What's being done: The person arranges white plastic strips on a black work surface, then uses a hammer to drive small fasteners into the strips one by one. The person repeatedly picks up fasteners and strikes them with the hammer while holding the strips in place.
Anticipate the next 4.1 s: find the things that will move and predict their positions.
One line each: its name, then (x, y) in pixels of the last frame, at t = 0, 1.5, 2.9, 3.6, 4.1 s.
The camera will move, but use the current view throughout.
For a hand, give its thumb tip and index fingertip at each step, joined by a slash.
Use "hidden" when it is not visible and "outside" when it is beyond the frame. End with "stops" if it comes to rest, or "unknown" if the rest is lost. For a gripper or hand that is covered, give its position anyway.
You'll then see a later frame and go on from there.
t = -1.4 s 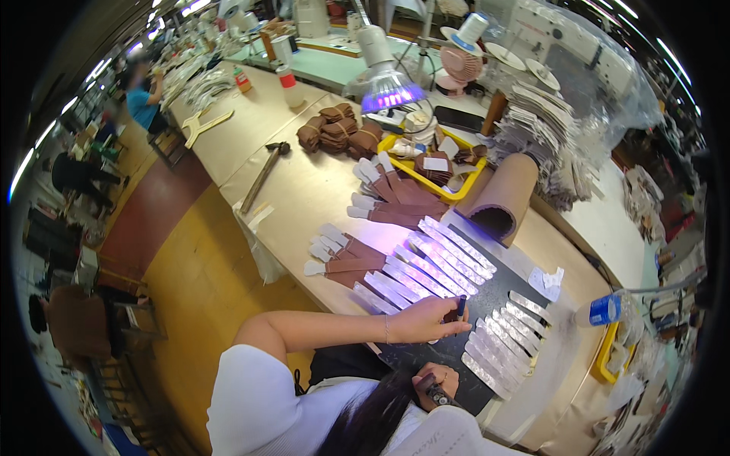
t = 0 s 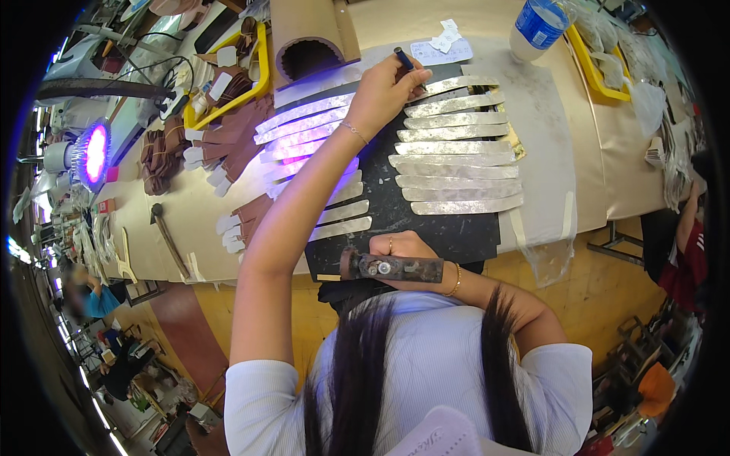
claw hammer with blue handle: (391, 268) (423, 49) (494, 82) (495, 95) (503, 82)
small dark metal punch: (405, 62) hidden (416, 80) (418, 83) (438, 89)
left hand: (428, 73)/(422, 75) (406, 83)/(396, 82) (437, 91)/(426, 94) (438, 93)/(426, 95) (453, 100)/(432, 100)
right hand: (368, 273)/(380, 262) (448, 97)/(448, 62) (502, 113)/(501, 69) (502, 125)/(498, 86) (511, 113)/(510, 72)

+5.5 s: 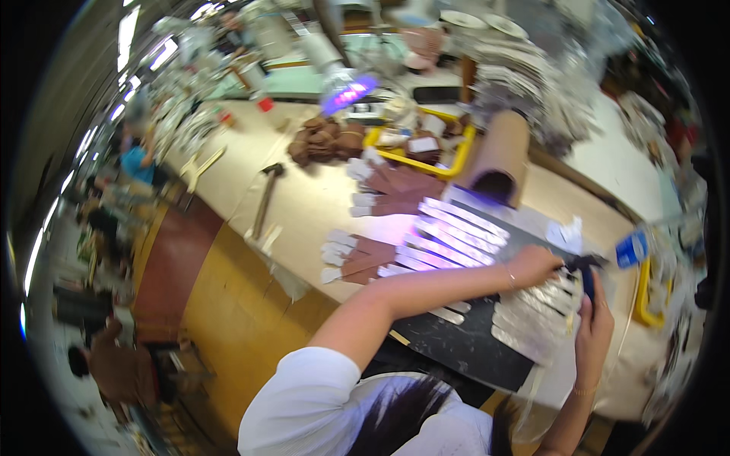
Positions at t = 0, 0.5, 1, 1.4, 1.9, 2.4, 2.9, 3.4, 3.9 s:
claw hammer with blue handle: (587, 280) (593, 280) (589, 281) (582, 278) (557, 292) (469, 367) (471, 360) (471, 363) (469, 367)
left hand: (554, 277)/(552, 268) (558, 273)/(551, 257) (561, 265)/(551, 250) (556, 264)/(549, 251) (557, 266)/(542, 258) stops
right hand: (588, 298)/(595, 272) (592, 298)/(600, 272) (587, 299)/(594, 274) (581, 296)/(586, 272) (558, 313)/(565, 284) (485, 382)/(476, 361) (489, 372)/(478, 354) (485, 376)/(476, 354) (487, 378)/(477, 359)

